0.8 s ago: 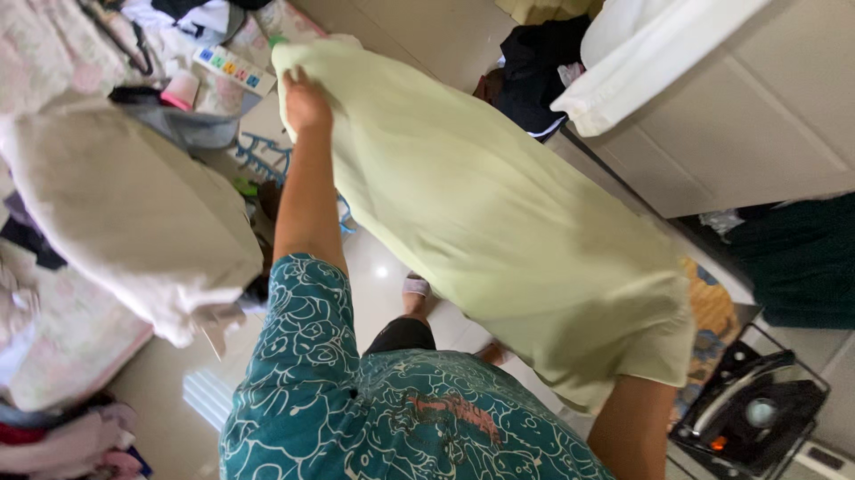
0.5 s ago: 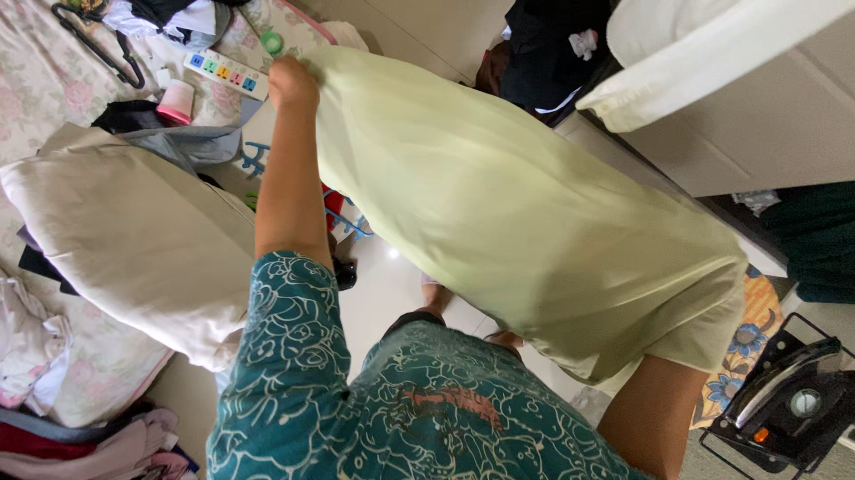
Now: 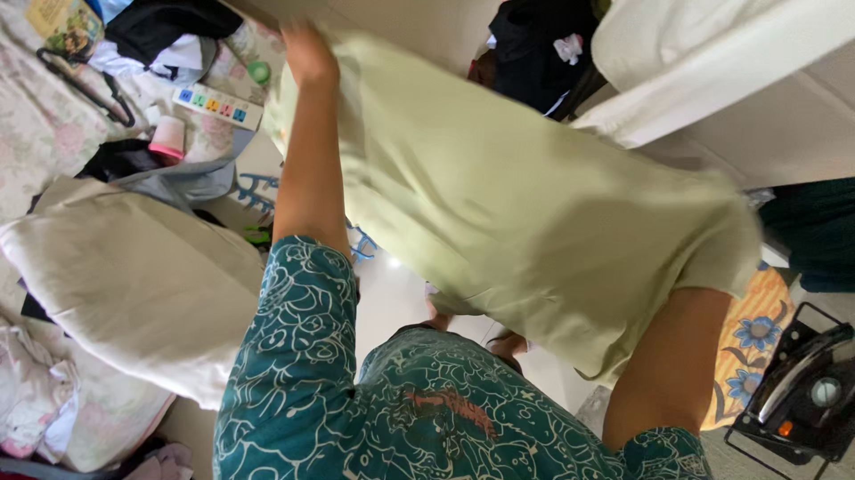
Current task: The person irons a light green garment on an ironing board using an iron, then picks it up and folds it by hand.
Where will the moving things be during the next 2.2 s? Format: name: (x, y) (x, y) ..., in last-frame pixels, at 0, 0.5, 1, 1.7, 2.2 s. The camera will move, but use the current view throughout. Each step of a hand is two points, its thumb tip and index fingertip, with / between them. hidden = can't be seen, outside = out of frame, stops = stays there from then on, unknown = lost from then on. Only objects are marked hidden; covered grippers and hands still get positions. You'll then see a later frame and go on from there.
light green garment: (508, 200) (516, 221) (516, 213) (546, 230) (524, 216)
left hand: (324, 37)/(313, 27) (490, 148)/(501, 136) (635, 339)/(635, 322) (726, 344)/(714, 333) (644, 357)/(654, 318)
right hand: (755, 201)/(728, 176) (767, 229)/(730, 202) (755, 240)/(702, 216) (743, 285)/(677, 262) (807, 233)/(739, 202)

